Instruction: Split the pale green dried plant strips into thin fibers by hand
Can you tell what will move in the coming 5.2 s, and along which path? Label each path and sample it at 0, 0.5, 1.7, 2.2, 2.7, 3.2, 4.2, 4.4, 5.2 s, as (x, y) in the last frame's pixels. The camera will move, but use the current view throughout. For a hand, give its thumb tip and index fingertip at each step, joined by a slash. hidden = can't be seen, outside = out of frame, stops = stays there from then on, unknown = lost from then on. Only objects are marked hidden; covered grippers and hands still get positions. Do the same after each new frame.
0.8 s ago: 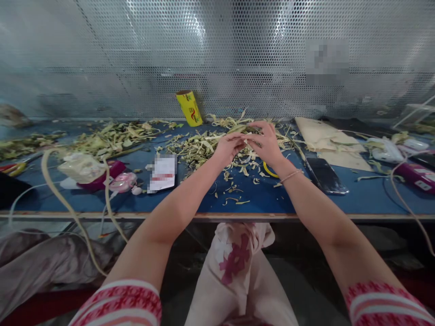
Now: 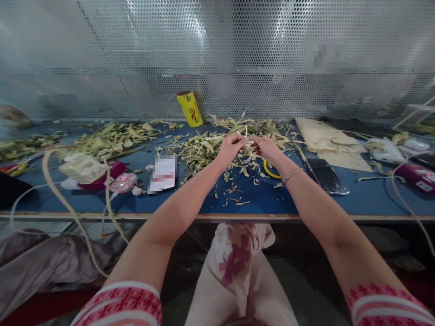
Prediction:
left hand: (250, 139)/(246, 145) (251, 144)/(247, 147) (249, 141)/(248, 144) (257, 151)/(254, 153) (248, 147)/(248, 147) (249, 148)/(247, 147) (247, 142)/(244, 140) (250, 145)/(247, 140) (245, 147)/(241, 139)
right hand: (248, 132)/(250, 143) (248, 137)/(249, 137) (252, 135)/(248, 135) (246, 135)/(247, 145) (247, 137)/(245, 140) (249, 140)/(244, 139) stops

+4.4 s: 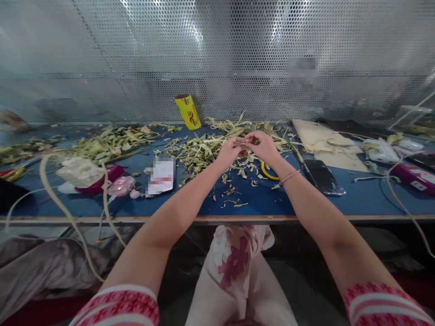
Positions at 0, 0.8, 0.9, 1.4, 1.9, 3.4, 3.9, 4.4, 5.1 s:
right hand: (246, 144)/(243, 141) (248, 142)/(249, 142) (248, 141)/(249, 141) (249, 141)/(250, 140) (246, 138)/(252, 140) (245, 134)/(248, 138) (250, 131)/(250, 138) (248, 133)/(257, 145) (244, 141)/(250, 146)

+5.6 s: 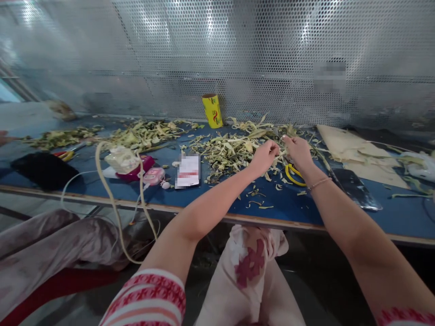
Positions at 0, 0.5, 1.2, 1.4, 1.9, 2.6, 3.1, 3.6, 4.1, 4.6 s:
pale green dried plant strip: (279, 145) (274, 144) (268, 143) (267, 146) (269, 145) (273, 148) (268, 144) (271, 145) (274, 145) (267, 145)
right hand: (281, 135)/(288, 146) (280, 134)/(281, 145) (275, 141)/(274, 145) (272, 142)/(272, 152) (268, 142)/(273, 149) (270, 146)/(268, 146) (274, 147)/(267, 142) (274, 144)/(272, 139) (275, 142)/(274, 133) (265, 147)/(262, 139)

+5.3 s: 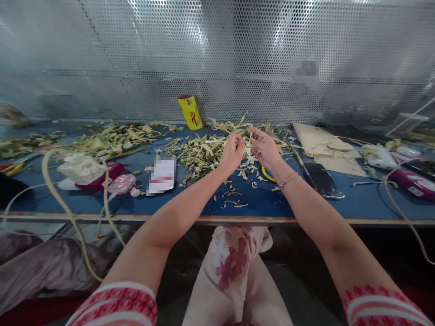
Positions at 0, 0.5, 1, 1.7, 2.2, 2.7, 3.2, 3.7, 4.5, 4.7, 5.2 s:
right hand: (249, 139)/(249, 129) (247, 134)/(248, 144) (245, 141)/(248, 145) (245, 137)/(248, 144) (243, 134)/(248, 142) (249, 131)/(252, 139) (246, 132)/(250, 140) (250, 134)/(253, 141) (250, 134)/(255, 140) (248, 134)/(252, 140) (244, 138)/(250, 141)

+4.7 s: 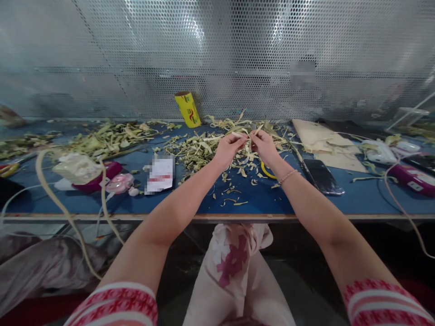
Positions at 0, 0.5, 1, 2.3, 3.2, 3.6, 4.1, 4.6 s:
pale green dried plant strip: (248, 139) (247, 139) (247, 137) (245, 140) (245, 137) (243, 137) (230, 143) (237, 143)
left hand: (247, 137)/(245, 138) (246, 138)/(245, 137) (249, 142)/(245, 144) (246, 143)/(242, 147) (248, 142)/(241, 147) (245, 139)/(239, 143) (232, 133)/(227, 136) (238, 135)/(234, 139)
right hand: (247, 131)/(250, 137) (243, 136)/(249, 138) (243, 137)/(249, 138) (256, 132)/(254, 132) (248, 138)/(250, 138) (245, 140)/(247, 140) (256, 133)/(257, 134) (241, 137)/(244, 142)

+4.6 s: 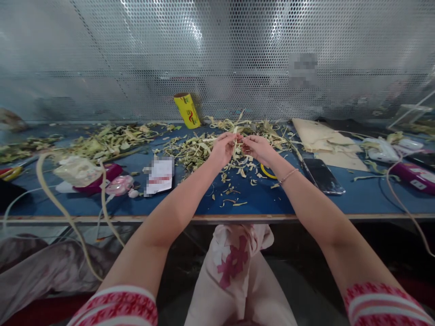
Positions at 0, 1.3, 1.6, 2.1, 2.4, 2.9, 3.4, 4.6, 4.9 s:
pale green dried plant strip: (236, 143) (244, 138) (245, 138) (243, 136) (245, 134) (248, 137) (248, 137) (245, 139) (243, 138)
left hand: (237, 135)/(233, 139) (245, 136)/(239, 143) (243, 134)/(238, 141) (242, 135)/(238, 140) (242, 136)/(239, 139) (245, 142)/(239, 145) (248, 140)/(241, 145) (244, 136)/(239, 140) (245, 137)/(241, 139)
right hand: (240, 137)/(244, 142) (246, 131)/(252, 137) (245, 131)/(253, 137) (243, 133)/(251, 138) (244, 134)/(251, 138) (247, 129)/(249, 135) (250, 126)/(251, 136) (246, 141)/(241, 142) (246, 137)/(244, 138)

